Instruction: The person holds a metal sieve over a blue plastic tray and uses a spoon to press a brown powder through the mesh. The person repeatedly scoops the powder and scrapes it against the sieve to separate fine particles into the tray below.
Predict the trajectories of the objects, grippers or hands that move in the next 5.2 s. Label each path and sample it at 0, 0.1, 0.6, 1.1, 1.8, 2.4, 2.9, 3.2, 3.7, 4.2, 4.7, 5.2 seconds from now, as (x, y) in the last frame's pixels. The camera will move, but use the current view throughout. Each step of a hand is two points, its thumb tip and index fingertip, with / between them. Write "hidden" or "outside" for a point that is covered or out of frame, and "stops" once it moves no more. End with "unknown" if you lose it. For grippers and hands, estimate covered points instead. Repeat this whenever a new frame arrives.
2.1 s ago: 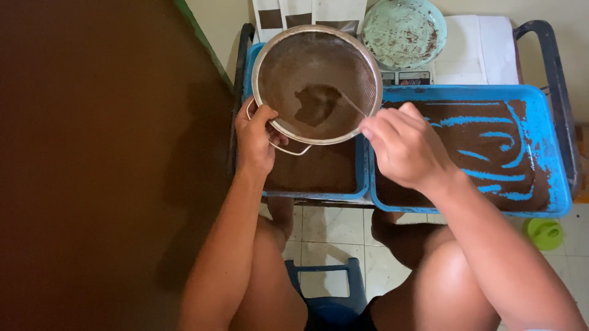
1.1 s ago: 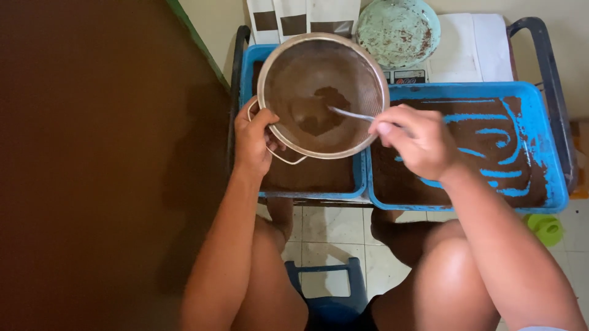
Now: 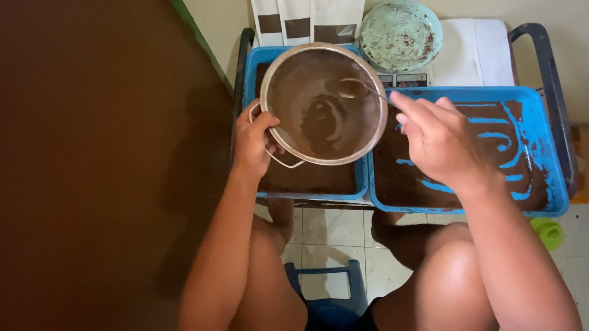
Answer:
round metal mesh sieve: (323, 104) (319, 102) (328, 109) (323, 100) (317, 96) (337, 109) (313, 92) (338, 119) (329, 107) (324, 108) (309, 92) (299, 85)
metal spoon: (373, 91) (366, 108) (367, 124) (366, 118) (356, 112) (377, 78) (358, 111) (372, 79) (381, 80) (365, 110) (360, 90) (364, 96)
left hand: (276, 120)/(275, 114) (273, 117)/(267, 117) (283, 121)/(281, 115) (278, 119)/(275, 112) (271, 117)/(268, 110) (282, 123)/(282, 106) (268, 116)/(264, 112) (283, 129)/(285, 110) (277, 125)/(279, 110) (278, 124)/(279, 113) (271, 119)/(271, 110) (265, 120)/(260, 102)
right hand: (409, 116)/(395, 96) (403, 125)/(385, 115) (396, 131)/(380, 130) (408, 124)/(391, 124) (392, 118)/(376, 117) (412, 96)/(399, 86) (396, 114)/(381, 114) (410, 93)/(397, 88) (416, 93)/(402, 86) (397, 105)/(384, 105) (401, 101)/(384, 94) (393, 106)/(379, 104)

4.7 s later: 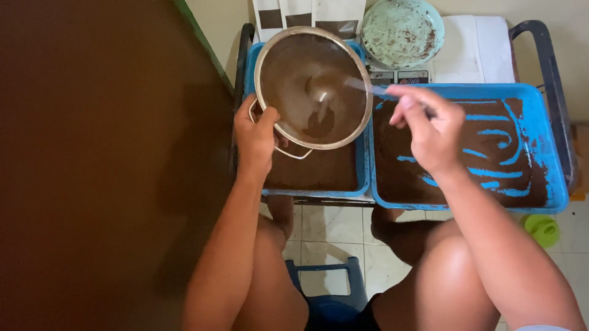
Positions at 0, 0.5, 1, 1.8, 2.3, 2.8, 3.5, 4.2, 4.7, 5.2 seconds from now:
round metal mesh sieve: (312, 88) (302, 82) (313, 87) (327, 94) (324, 91) (326, 94) (305, 78) (288, 116) (299, 92) (314, 57)
metal spoon: (364, 86) (368, 93) (355, 94) (380, 68) (361, 114) (377, 84) (384, 72) (429, 92) (353, 100) (340, 57)
left hand: (274, 116)/(274, 106) (268, 117)/(263, 98) (273, 117)/(274, 106) (278, 118)/(276, 108) (275, 119)/(275, 105) (275, 120)/(276, 106) (261, 108)/(260, 105) (262, 165)/(257, 146) (267, 127)/(263, 113) (274, 88)/(274, 78)
right hand: (406, 98)/(389, 91) (398, 104)/(383, 101) (388, 107)/(371, 105) (408, 92)/(392, 88) (401, 116)/(388, 126) (413, 97)/(395, 99) (417, 92)/(405, 74) (470, 122)/(451, 100) (375, 120)/(365, 109) (363, 82)/(353, 72)

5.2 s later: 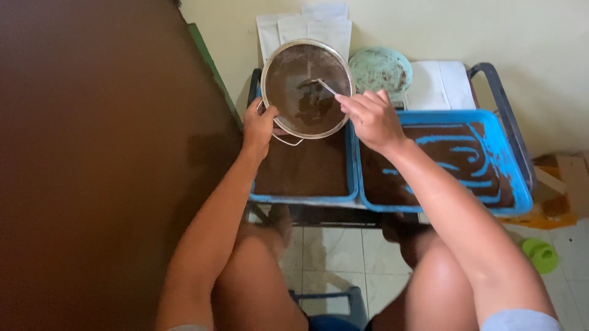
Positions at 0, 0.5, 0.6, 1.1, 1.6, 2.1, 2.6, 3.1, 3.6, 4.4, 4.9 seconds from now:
round metal mesh sieve: (307, 89) (308, 97) (311, 103) (310, 111) (313, 112) (311, 116) (307, 115) (308, 122) (302, 120) stops
metal spoon: (327, 87) (339, 102) (337, 107) (338, 83) (345, 77) (329, 95) (330, 95) (334, 90) (330, 110) (335, 109) (327, 125)
left hand: (276, 113)/(277, 106) (279, 124)/(278, 113) (283, 127)/(282, 117) (279, 135)/(276, 126) (283, 134)/(282, 127) (280, 138)/(281, 131) (275, 139)/(273, 131) stops
right hand: (345, 105)/(337, 98) (366, 112)/(362, 112) (365, 113)/(360, 112) (378, 100)/(362, 95) (376, 95)/(366, 89) (358, 102)/(351, 100) (358, 99)/(351, 98) (362, 98)/(356, 96) (357, 110)/(351, 111) (363, 117)/(357, 116) (351, 132)/(343, 132)

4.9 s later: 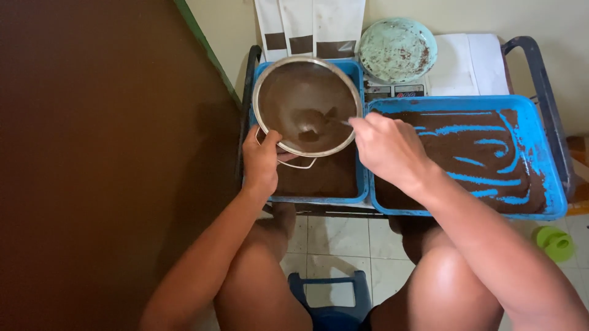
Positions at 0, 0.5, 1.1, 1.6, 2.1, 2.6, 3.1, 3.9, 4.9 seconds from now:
round metal mesh sieve: (306, 107) (320, 113) (317, 119) (319, 120) (320, 119) (315, 117) (311, 110) (315, 112) (317, 108)
metal spoon: (337, 120) (349, 92) (351, 107) (341, 98) (349, 101) (351, 82) (341, 82) (340, 96) (357, 82)
left hand: (277, 136)/(274, 124) (281, 141)/(280, 131) (278, 146)/(276, 136) (279, 145)/(276, 137) (279, 144)/(277, 138) (279, 144)/(275, 133) (282, 142)/(276, 130) (288, 144)/(282, 131) (290, 145)/(280, 128)
right hand: (365, 129)/(356, 128) (387, 102)/(376, 99) (385, 111)/(374, 112) (391, 106)/(370, 102) (388, 105)/(379, 106) (395, 100)/(378, 92) (388, 101)/(366, 91) (379, 113)/(359, 102) (393, 106)/(377, 92)

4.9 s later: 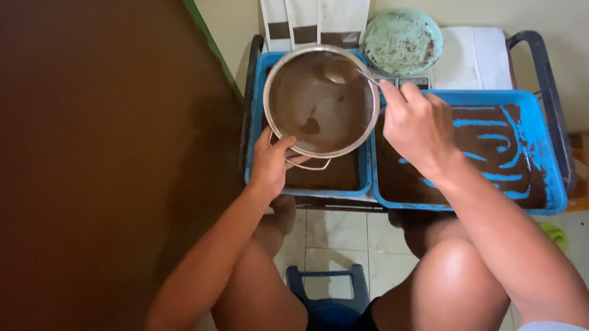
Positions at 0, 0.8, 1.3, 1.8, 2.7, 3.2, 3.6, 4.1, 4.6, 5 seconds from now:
metal spoon: (364, 74) (348, 86) (346, 62) (342, 91) (346, 84) (351, 92) (347, 84) (350, 106) (357, 80) (354, 97)
right hand: (400, 100)/(384, 85) (387, 101)/(374, 96) (393, 83)/(376, 74) (380, 99)/(361, 92) (384, 100)/(368, 94) (386, 103)/(372, 97) (384, 101)/(368, 94) (381, 117)/(373, 114) (384, 100)/(374, 91) (385, 118)/(376, 106)

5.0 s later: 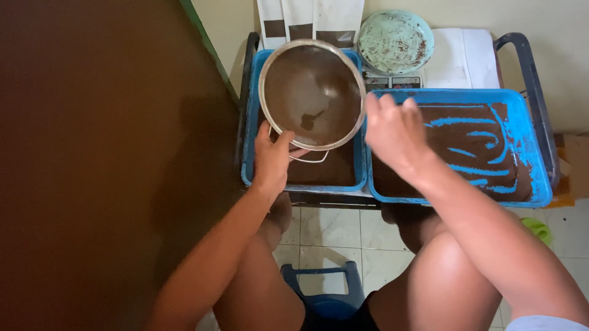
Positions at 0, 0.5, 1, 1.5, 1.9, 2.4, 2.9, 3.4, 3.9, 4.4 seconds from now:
round metal mesh sieve: (312, 95) (309, 96) (312, 94) (315, 96) (312, 96) (311, 94) (310, 92) (297, 99) (301, 104) (342, 90)
metal spoon: (350, 92) (343, 95) (331, 111) (347, 74) (340, 90) (347, 82) (354, 87) (320, 130) (391, 112) (501, 121)
left hand: (290, 132)/(281, 113) (286, 134)/(279, 118) (288, 132)/(282, 117) (293, 133)/(281, 113) (291, 132)/(281, 115) (289, 131)/(281, 114) (298, 132)/(287, 118) (289, 138)/(281, 123) (280, 141)/(268, 121) (318, 127)/(310, 105)
right hand: (380, 112)/(371, 101) (382, 109)/(362, 97) (367, 119)/(352, 112) (383, 97)/(366, 84) (379, 99)/(364, 94) (385, 95)/(369, 88) (372, 110)/(368, 95) (341, 144)/(335, 149) (424, 131)/(413, 121) (524, 141)/(516, 134)

